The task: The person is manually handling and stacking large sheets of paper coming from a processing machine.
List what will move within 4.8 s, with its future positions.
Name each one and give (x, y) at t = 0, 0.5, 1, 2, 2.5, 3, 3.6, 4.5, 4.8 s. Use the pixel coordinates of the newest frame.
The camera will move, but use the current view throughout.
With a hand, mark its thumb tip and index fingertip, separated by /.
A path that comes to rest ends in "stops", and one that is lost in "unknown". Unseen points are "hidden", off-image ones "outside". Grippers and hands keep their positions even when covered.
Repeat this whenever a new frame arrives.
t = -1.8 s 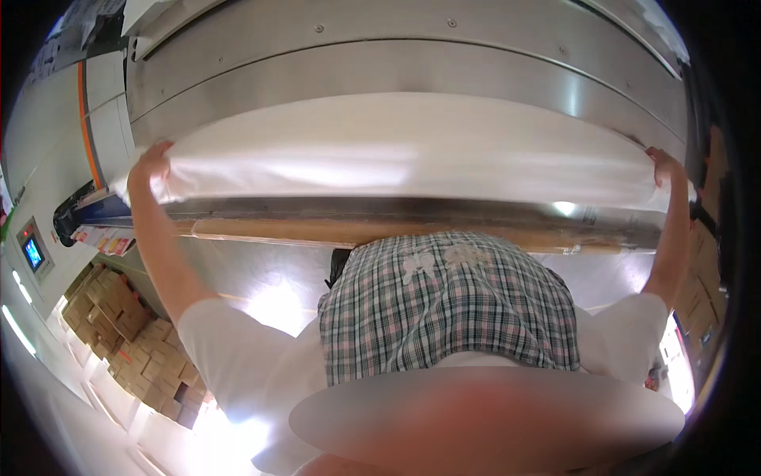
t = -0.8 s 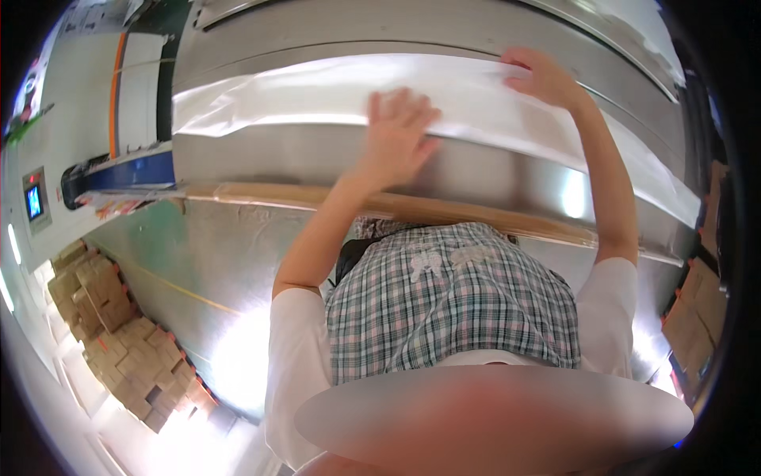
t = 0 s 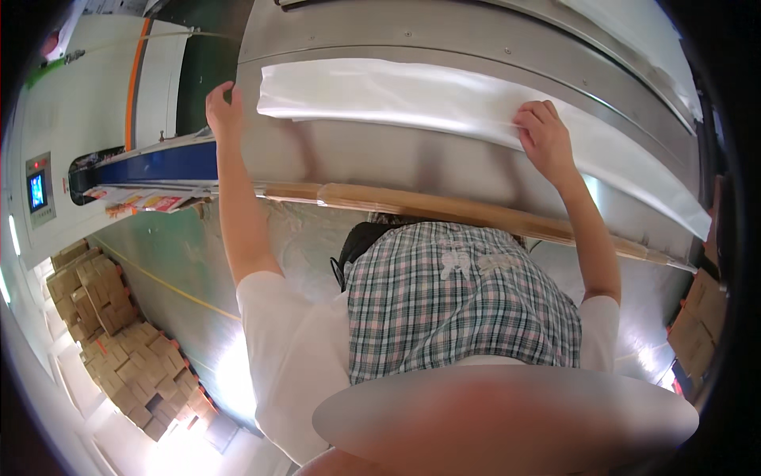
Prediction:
long white tissue paper stack: (476, 105) (500, 112) (513, 119) (503, 120) (448, 124) (347, 127) (265, 128) (82, 134) (82, 134)
left hand: (243, 84)/(237, 79) (381, 56)/(374, 64) (246, 101)/(241, 109) (381, 79)/(354, 81) (337, 92)/(317, 93) (369, 124)/(350, 101) (410, 122)/(391, 100) outside outside
right hand: (527, 129)/(523, 122) (558, 126)/(556, 112) (672, 154)/(673, 144) (697, 161)/(696, 154) (675, 146)/(672, 142) (629, 160)/(619, 147) (519, 123)/(505, 113) (560, 58)/(560, 54) (557, 58)/(558, 55)

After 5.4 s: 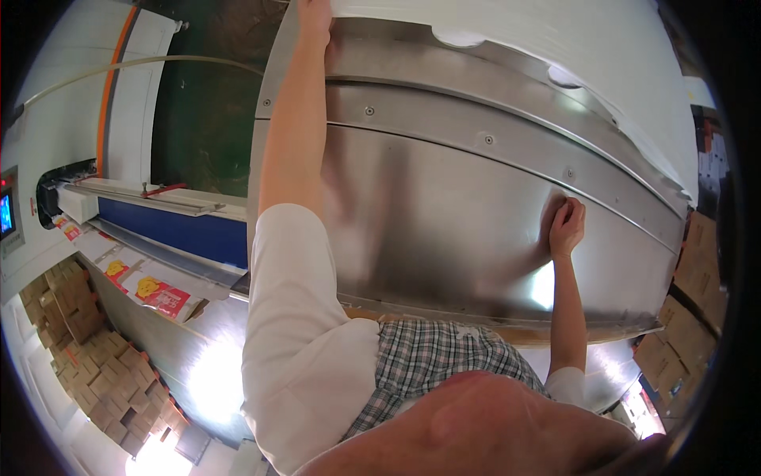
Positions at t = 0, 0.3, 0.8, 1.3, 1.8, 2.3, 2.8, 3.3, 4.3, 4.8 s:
long white tissue paper stack: hidden hidden (533, 45) (574, 71) (560, 63) (608, 113) (616, 126) (639, 159) (558, 281) (560, 240)
left hand: outside outside outside (455, 55)/(466, 9) (443, 68)/(445, 15) (364, 57)/(376, 9) (358, 55)/(371, 15) (347, 46)/(353, 3) (323, 256)/(323, 221) (355, 192)/(363, 176)
right hand: (567, 205)/(569, 200) (565, 206)/(565, 200) (562, 208)/(564, 202) (562, 198)/(564, 193) (550, 58)/(552, 45) (668, 186)/(668, 156) (675, 195)/(681, 174) (694, 219)/(703, 203) (646, 299)/(650, 282) (655, 267)/(649, 251)

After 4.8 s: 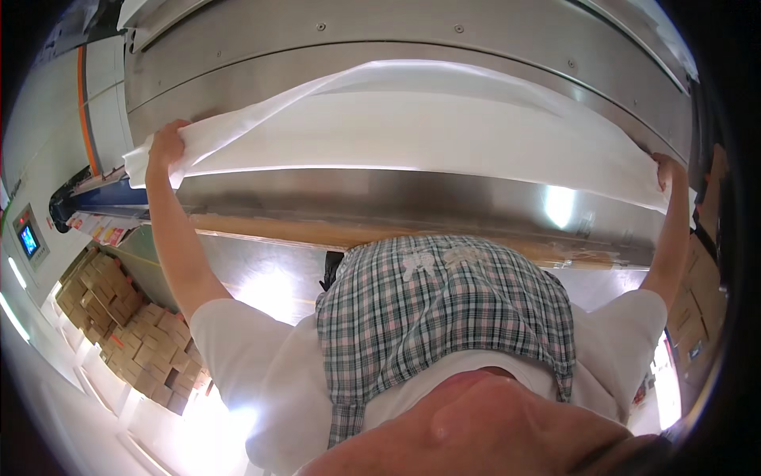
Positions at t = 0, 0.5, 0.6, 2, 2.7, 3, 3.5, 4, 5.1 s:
long white tissue paper stack: (416, 119) (408, 123) (383, 117) (373, 122) (482, 120) (502, 128) (490, 126) (459, 116) (187, 205)
left hand: (174, 138)/(184, 123) (413, 177)/(420, 158) (311, 144)/(304, 125) (210, 99)/(212, 103) (197, 127)/(196, 131) (192, 128)/(192, 133) (193, 130)/(191, 131) (193, 130)/(191, 131) (202, 192)/(193, 172)
right hand: (665, 188)/(655, 162) (506, 89)/(484, 48) (482, 106)/(453, 67) (469, 132)/(458, 106) (647, 166)/(652, 150) (701, 182)/(706, 174) (687, 195)/(693, 190) (680, 154)/(685, 144) (551, 164)/(539, 147)

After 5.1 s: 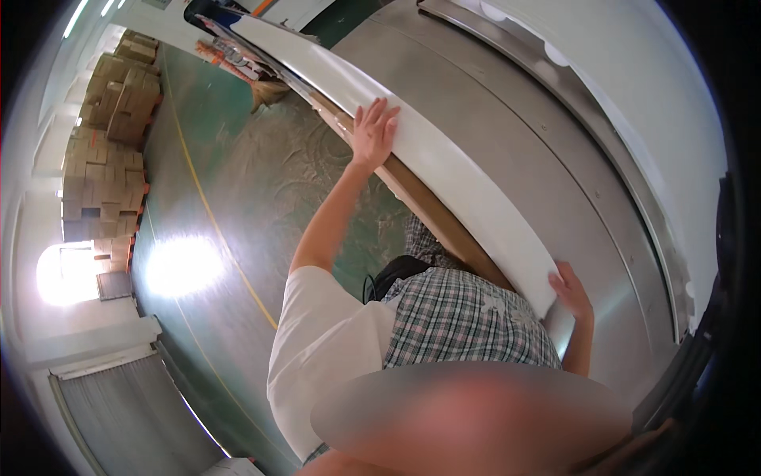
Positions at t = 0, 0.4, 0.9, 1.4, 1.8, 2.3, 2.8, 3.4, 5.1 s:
long white tissue paper stack: (380, 113) (343, 92) (238, 2) (238, 2) (238, 2) (238, 2) (238, 2) (238, 2) hidden
long white tissue paper stack: hidden hidden hidden hidden hidden hidden (533, 41) (552, 54) (613, 148)
left hand: (394, 119)/(396, 107) (394, 123)/(399, 114) (393, 161)/(397, 155) (425, 13)/(425, 12) outside outside outside (488, 39)/(502, 18) (433, 14)/outside
right hand: (552, 276)/(550, 267) (468, 177)/(467, 174) (508, 132)/(508, 135) (517, 138)/(520, 138) (515, 144)/(517, 141) (516, 144)/(517, 141) (516, 142)/(517, 140) (522, 128)/(525, 129) (678, 294)/(692, 286)

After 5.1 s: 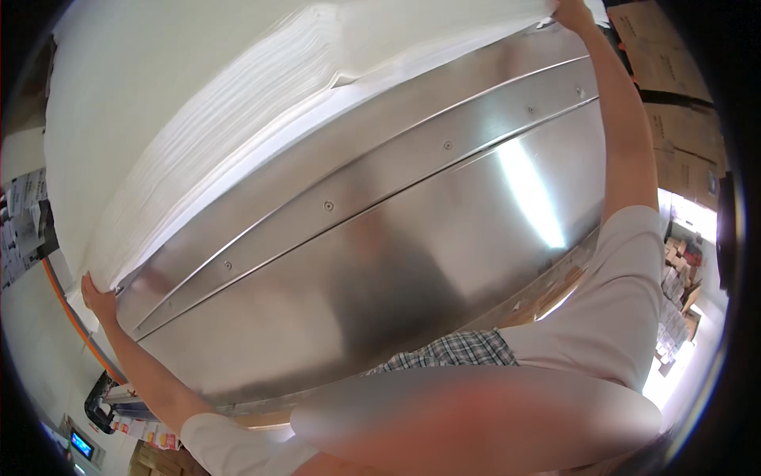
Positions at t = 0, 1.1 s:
long white tissue paper stack: (268, 101) (253, 160)
left hand: (107, 286)/(88, 271) (124, 300)/(107, 286)
right hand: (544, 10)/outside (582, 46)/(572, 21)

